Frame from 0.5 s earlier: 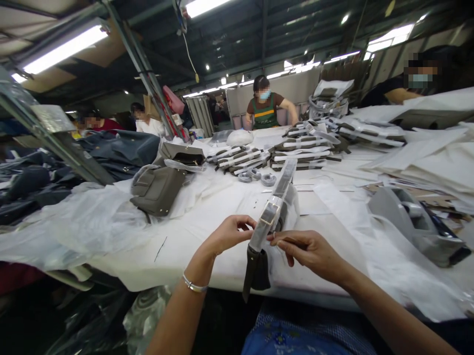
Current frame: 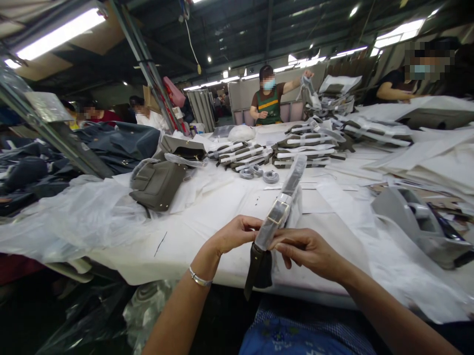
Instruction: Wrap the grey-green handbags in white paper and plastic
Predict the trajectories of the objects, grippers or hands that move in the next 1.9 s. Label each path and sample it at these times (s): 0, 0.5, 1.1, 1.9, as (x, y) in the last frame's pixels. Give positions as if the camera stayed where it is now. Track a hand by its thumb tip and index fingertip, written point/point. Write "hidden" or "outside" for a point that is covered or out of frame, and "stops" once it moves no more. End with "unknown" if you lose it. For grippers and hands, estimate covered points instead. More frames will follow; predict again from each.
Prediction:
wrapped grey-green handbag: (271, 237) (275, 232) (277, 236) (281, 244)
thin white elastic band: hidden (242, 230) (261, 240) (239, 273)
left hand: (271, 237)/(277, 235) (234, 226)/(233, 214) (274, 250)/(265, 215) (240, 263)/(219, 231)
right hand: (276, 247)/(268, 253) (305, 256)/(294, 248) (273, 238)/(259, 227) (277, 239)/(263, 225)

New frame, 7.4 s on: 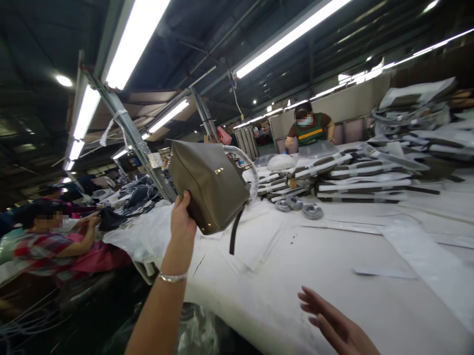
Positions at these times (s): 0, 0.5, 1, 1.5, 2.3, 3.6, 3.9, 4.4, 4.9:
grey-green handbag with gold clasp: (210, 185) (337, 304) (335, 305) (334, 302) (336, 321) (330, 300) (328, 296) (331, 299) (334, 298)
white wrapping paper sheet: hidden hidden hidden (252, 239) (252, 239) hidden (327, 304) (330, 305) (336, 305)
left hand: (190, 192)/(190, 188) (320, 350)/outside (319, 347)/(328, 302) (313, 322)/(339, 317) outside/(339, 325) outside/(330, 319) outside/(332, 324) outside/(330, 341) (327, 308)/(332, 288)
right hand: (314, 307)/(300, 280) (418, 300)/(426, 280) outside/(343, 302) (379, 354)/(336, 310) (275, 248)/(263, 236) unknown

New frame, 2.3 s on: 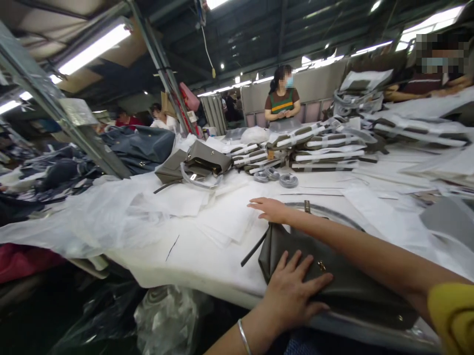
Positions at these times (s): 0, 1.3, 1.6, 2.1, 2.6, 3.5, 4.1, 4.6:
grey-green handbag with gold clasp: (326, 271) (315, 255) (313, 251) (316, 253) (319, 252) (322, 253) (322, 254) (318, 257)
white wrapping paper sheet: (236, 212) hidden (320, 259) (322, 260) (328, 259) (329, 259) (327, 259) (322, 252)
left hand: (334, 312)/(333, 275) (322, 304)/(320, 271) (322, 303)/(319, 274) (317, 307)/(320, 289) (319, 263)/(321, 245) (311, 260)/(314, 246) (316, 273)/(315, 253) (309, 275)/(310, 249)

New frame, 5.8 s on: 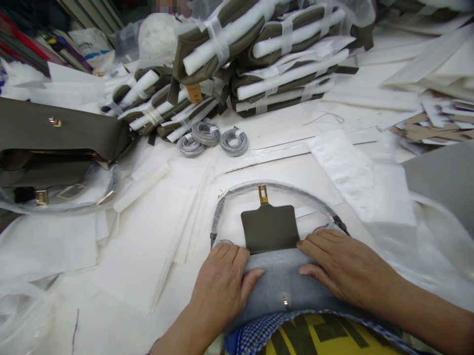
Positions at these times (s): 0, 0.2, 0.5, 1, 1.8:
grey-green handbag with gold clasp: (280, 271) (280, 272) (278, 270) (281, 278) (295, 304)
white wrapping paper sheet: (281, 284) (281, 285) (279, 279) (286, 290) (300, 303)
left hand: (262, 270)/(249, 264) (266, 268)/(249, 263) (263, 260)/(249, 256) (290, 323)/(284, 276) (292, 336)/(290, 288)
right hand: (297, 266)/(303, 257) (294, 259)/(305, 257) (288, 250)/(300, 249) (287, 250)/(299, 246) (278, 247)/(263, 232)

